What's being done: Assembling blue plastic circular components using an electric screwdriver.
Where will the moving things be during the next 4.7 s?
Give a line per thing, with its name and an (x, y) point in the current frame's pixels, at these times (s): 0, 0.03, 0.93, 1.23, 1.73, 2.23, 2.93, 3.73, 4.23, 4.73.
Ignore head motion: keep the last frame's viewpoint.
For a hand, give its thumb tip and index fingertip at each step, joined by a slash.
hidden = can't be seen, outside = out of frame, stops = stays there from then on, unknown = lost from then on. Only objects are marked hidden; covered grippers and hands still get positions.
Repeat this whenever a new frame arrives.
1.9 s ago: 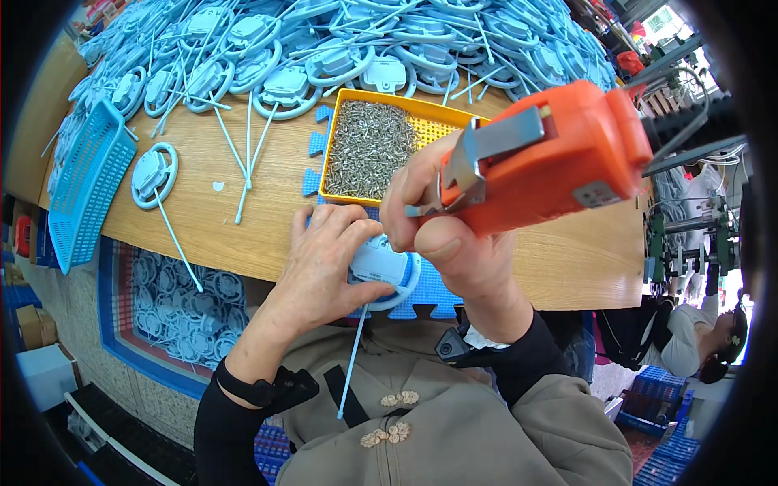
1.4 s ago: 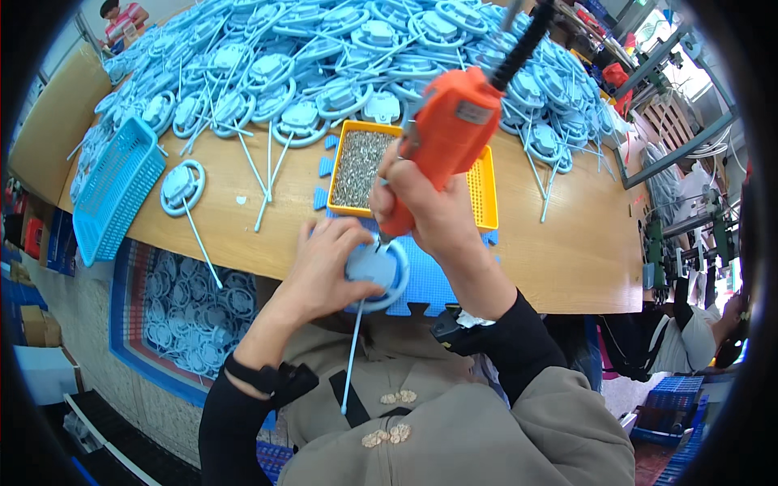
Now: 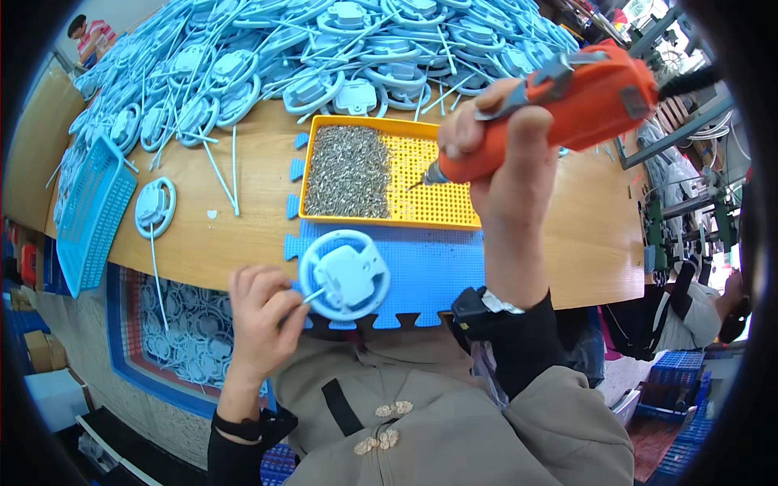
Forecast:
orange electric screwdriver: (547, 118) (551, 126) (466, 171) (546, 134) (491, 107) (517, 102) (480, 201) (536, 158) (524, 149) (551, 169)
blue plastic wheel with stem: (344, 275) (345, 279) (352, 273) (260, 313) hidden hidden hidden hidden hidden hidden
blue plastic wheel with stem: (154, 207) (154, 207) (154, 207) (154, 207) (153, 207) (248, 262) (361, 275) hidden hidden hidden
blue plastic wheel with stem: (236, 101) (236, 101) (236, 101) (236, 101) (236, 101) (236, 101) (236, 101) (236, 101) (235, 111) (267, 220)
blue plastic wheel with stem: (232, 68) (232, 68) (232, 68) (232, 68) (232, 68) (232, 68) (232, 68) (232, 68) (232, 68) (269, 176)
left hand: (296, 307)/(291, 306) (301, 306)/(295, 303) (382, 292)/(369, 242) (271, 334)/(257, 277) (157, 218)/(133, 207) (243, 292)/(219, 243) (359, 302)/(354, 247) (238, 299)/(198, 229) (231, 150)/(219, 93) (243, 229)/(261, 172)
right hand: (529, 112)/(479, 101) (537, 132)/(476, 112) (387, 251)/(383, 200) (521, 146)/(476, 130) (459, 100)/(446, 103) (493, 99)/(464, 95) (432, 263)/(405, 205) (559, 190)/(498, 149) (549, 173)/(495, 140) (561, 190)/(509, 144)

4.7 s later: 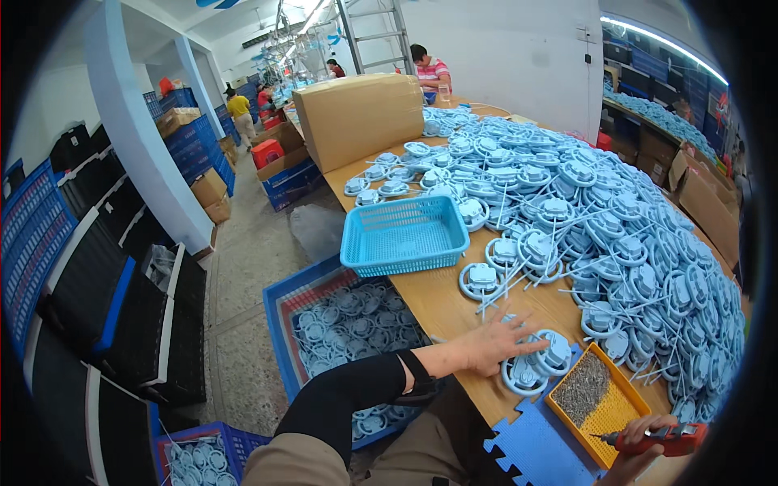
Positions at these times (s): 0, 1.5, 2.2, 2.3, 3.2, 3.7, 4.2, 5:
orange electric screwdriver: (663, 440) (671, 406) (635, 437) (634, 436) (664, 402) (662, 402) (641, 435) (657, 431)
blue plastic wheel with stem: (524, 372) (547, 439) (548, 441) (549, 440) hidden hidden hidden hidden
blue plastic wheel with stem: (550, 351) (548, 344) (548, 344) (548, 344) (548, 344) (548, 349) (534, 433) (480, 414)
left hand: (499, 360)/(543, 341) (528, 458)/(552, 424) (534, 457)/(553, 423) (534, 457)/(553, 423) (513, 366)/(541, 329) (529, 363)/(558, 335) (520, 446)/(546, 415) (463, 426)/(499, 391)
right hand: (658, 450)/(658, 419) (665, 402)/(658, 389) (616, 448)/(614, 422) (612, 447)/(613, 422) (656, 398)/(649, 389) (656, 397)/(650, 389) (626, 450)/(616, 418) (648, 441)/(641, 411)

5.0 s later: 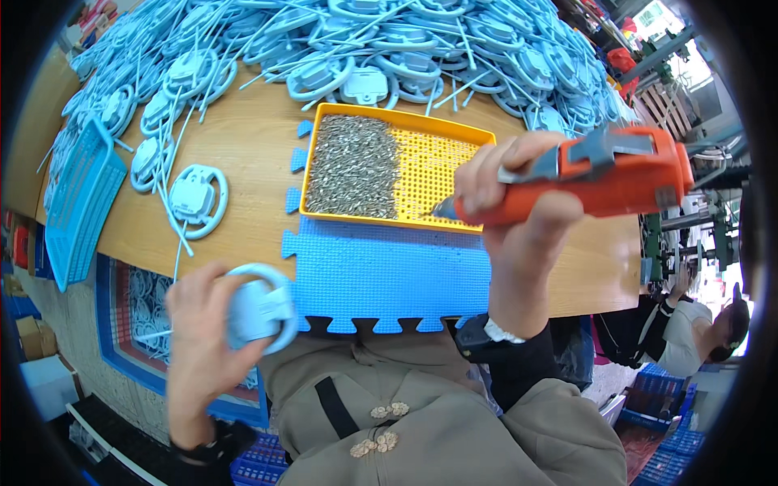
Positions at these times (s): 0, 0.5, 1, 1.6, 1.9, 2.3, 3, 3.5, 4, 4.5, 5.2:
orange electric screwdriver: (565, 180) (528, 135) (559, 142) (523, 216) (501, 197) (548, 164) (564, 166) (537, 133) (516, 125) (563, 130) (509, 201)
blue plastic wheel with stem: (196, 200) (192, 203) (345, 268) (367, 270) (358, 270) (194, 321) hidden hidden hidden hidden hidden
blue plastic wheel with stem: (160, 112) (160, 112) (160, 112) (160, 112) (160, 112) (160, 112) (205, 153) (193, 182) (196, 192) stops
blue plastic wheel with stem: (191, 72) (191, 72) (191, 72) (191, 72) (191, 72) (191, 72) (252, 140) (245, 188) (333, 280) (357, 272) (359, 270)
left hand: (259, 335)/(243, 271) (196, 215)/(171, 183) (338, 297)/(331, 244) (374, 296)/(369, 249) (369, 298)/(362, 252) (196, 246)/(172, 179) (212, 178)/(237, 116) (201, 223)/(217, 171) (288, 315)/(301, 273) (374, 307)/(340, 241) (378, 291)/(346, 244)
right hand: (568, 214)/(489, 152) (504, 145)/(469, 130) (552, 155)/(497, 127) (461, 284)/(432, 208) (427, 273)/(413, 206) (568, 203)/(499, 148) (575, 202)/(517, 153) (512, 137)/(478, 117) (485, 130)/(458, 120) (551, 141)/(495, 109) (412, 283)/(404, 206)

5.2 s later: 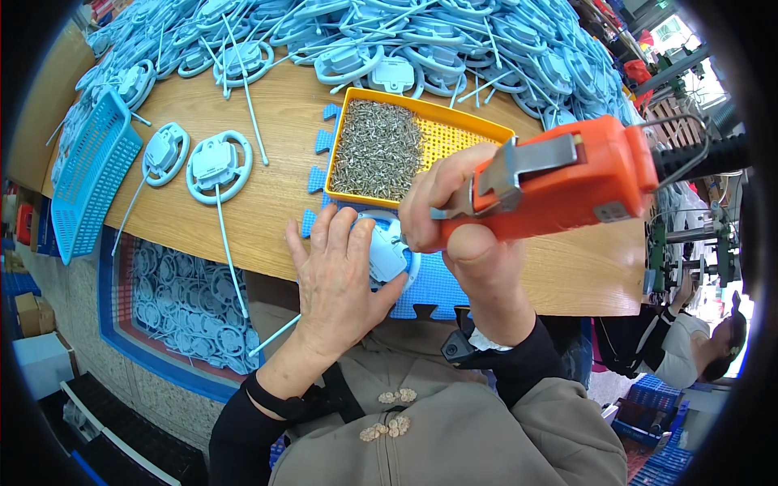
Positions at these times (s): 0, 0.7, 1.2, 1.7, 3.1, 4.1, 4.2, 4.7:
orange electric screwdriver: (541, 185) (547, 124) (543, 122) (569, 180) (557, 127) (594, 142) (591, 172) (547, 216)
blue plastic wheel with stem: (219, 165) (219, 165) (263, 217) (385, 251) hidden hidden hidden hidden
blue plastic wheel with stem: (243, 62) (243, 62) (243, 62) (243, 62) (243, 62) (348, 276) (368, 275) (371, 266)
left hand: (396, 275)/(370, 225) (228, 250)/(194, 186) (269, 251)/(245, 186) (397, 285)/(388, 221) (234, 211)/(217, 175) (278, 302)/(267, 300) (299, 296)/(291, 293) (309, 294)/(301, 291)
right hand: (456, 250)/(440, 185) (528, 125)/(494, 113) (520, 116)/(492, 111) (568, 228)/(484, 159) (542, 136)/(500, 116) (609, 165)/(528, 118) (618, 216)/(517, 147) (511, 282)/(457, 202)

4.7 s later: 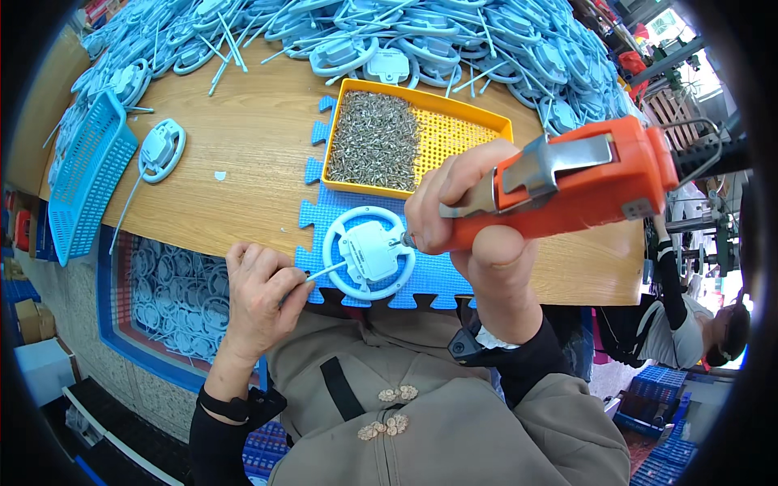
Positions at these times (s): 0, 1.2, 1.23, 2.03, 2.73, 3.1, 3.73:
orange electric screwdriver: (547, 188) (568, 144) (570, 144) (558, 136) (600, 143) (560, 185) (595, 213)
blue plastic wheel with stem: (162, 149) (169, 153) (173, 155) (383, 245) (384, 241) (391, 243) (327, 276)
left hand: (306, 285)/(298, 282) (189, 170)/(165, 135) (193, 173)/(170, 136) (391, 299)/(394, 250) (390, 273)/(387, 233) (399, 271)/(394, 230) (347, 286)/(326, 241)
right hand: (514, 253)/(454, 180) (570, 171)/(520, 134) (573, 168)/(523, 132) (541, 147)/(501, 125) (597, 172)/(539, 119) (530, 243)/(476, 177) (594, 234)/(555, 178)

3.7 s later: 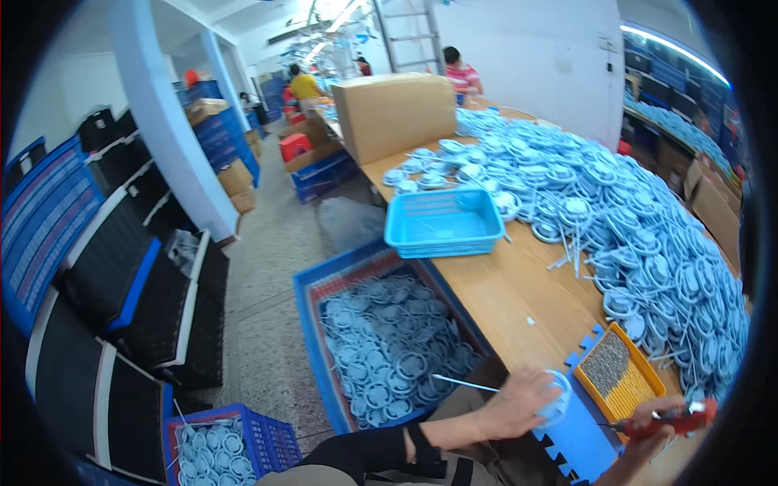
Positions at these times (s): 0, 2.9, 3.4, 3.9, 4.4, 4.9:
orange electric screwdriver: (669, 420) hidden hidden (694, 398) (688, 371) (688, 369)
turquoise plastic basket: (444, 221) (428, 183) (472, 218) (465, 225) stops
blue plastic wheel with stem: hidden (453, 231) (468, 309) (497, 309) (497, 316) (497, 334)
blue plastic wheel with stem: hidden (483, 256) (519, 340) stops
blue plastic wheel with stem: hidden (516, 239) (571, 287) stops
blue plastic wheel with stem: hidden (479, 194) (529, 284) stops
left hand: (540, 415)/(557, 385) (459, 196)/(462, 193) (520, 231)/(510, 222) (507, 347)/(504, 305) (487, 328)/(501, 298) (485, 351)/(501, 316)

